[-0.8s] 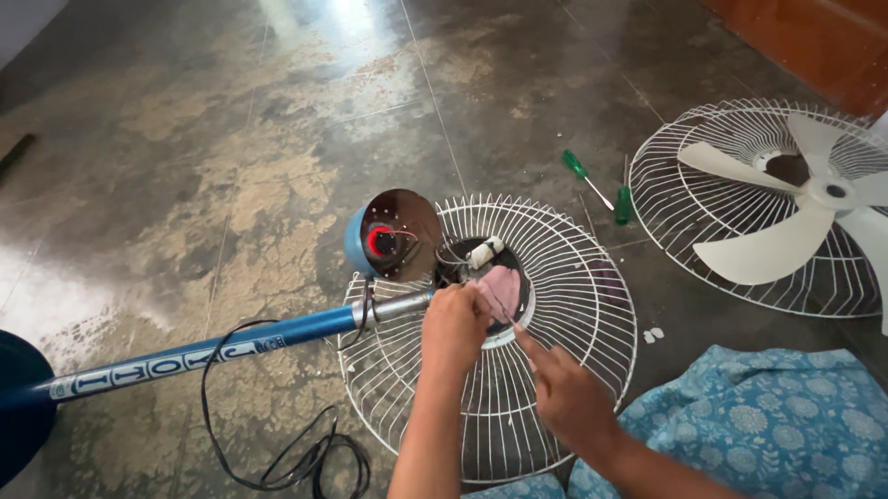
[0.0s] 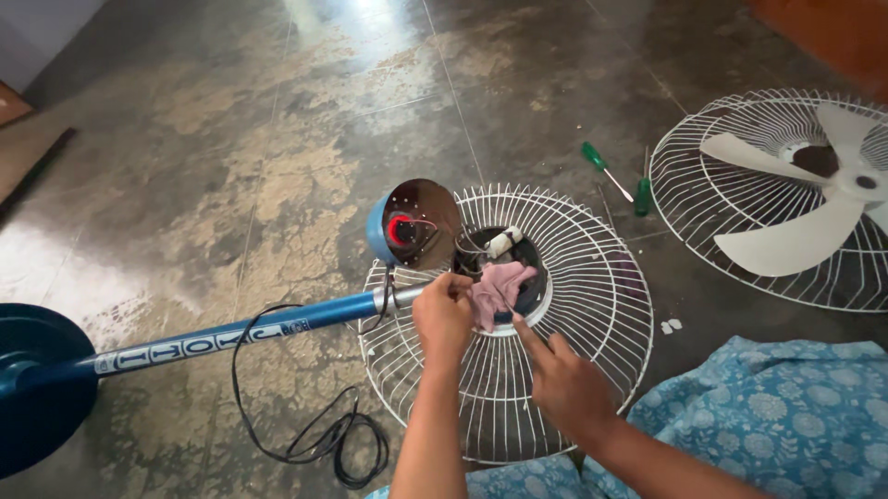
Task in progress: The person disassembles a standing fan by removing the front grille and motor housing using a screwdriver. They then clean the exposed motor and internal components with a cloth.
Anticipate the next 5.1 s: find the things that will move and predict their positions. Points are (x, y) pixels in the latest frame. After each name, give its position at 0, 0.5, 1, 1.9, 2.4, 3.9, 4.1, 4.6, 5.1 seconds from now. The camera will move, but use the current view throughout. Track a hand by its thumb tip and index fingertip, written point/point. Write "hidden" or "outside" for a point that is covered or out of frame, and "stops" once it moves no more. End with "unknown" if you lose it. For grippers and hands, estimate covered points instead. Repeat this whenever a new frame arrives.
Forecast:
pink cloth: (499, 290) (501, 287) (504, 283) (473, 256) (502, 270) (483, 289) stops
green-handled screwdriver: (515, 317) (537, 312) (516, 312) (538, 276) (502, 325) hidden hidden hidden hidden
left hand: (460, 291)/(465, 280) (464, 291)/(465, 283) (493, 317)/(485, 270) (471, 285)/(473, 281) (497, 283)/(493, 298) (483, 352)/(485, 295) (488, 359)/(491, 299) (493, 351)/(495, 292) (435, 341)/(437, 293)
right hand: (538, 368)/(515, 315) (563, 355)/(540, 308) (539, 341)/(522, 311) (564, 313)/(546, 281) (501, 313)/(507, 260) (512, 308)/(515, 253) stops

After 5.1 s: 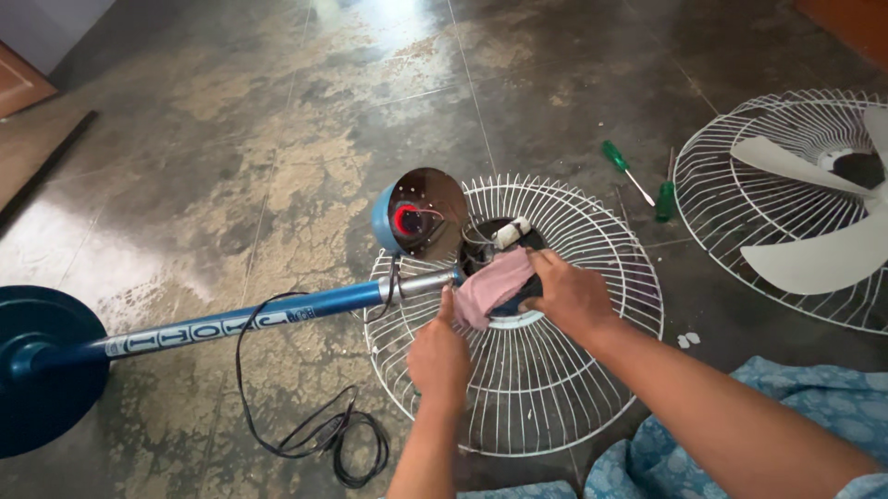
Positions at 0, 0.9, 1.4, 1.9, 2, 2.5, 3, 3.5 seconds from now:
pink cloth: (491, 287) (492, 278) (463, 336) (502, 306) (517, 299) (511, 309) (559, 242) (520, 261)
green-handled screwdriver: hidden (446, 281) (427, 269) (438, 275) (435, 267) (448, 269) (458, 268) (465, 265)
left hand: (442, 335)/(446, 286) (449, 293)/(444, 260) (436, 280)/(425, 250) (452, 298)/(439, 241) (461, 289)/(432, 242) (465, 284)/(450, 238) (462, 284)/(450, 250) (489, 301)/(459, 261)
right hand: (520, 308)/(530, 249) (494, 304)/(482, 289) (462, 292)/(462, 301) (516, 271)/(510, 281) (526, 266)/(519, 277) (528, 265)/(518, 280) (552, 262)/(546, 260) (508, 297)/(497, 285)

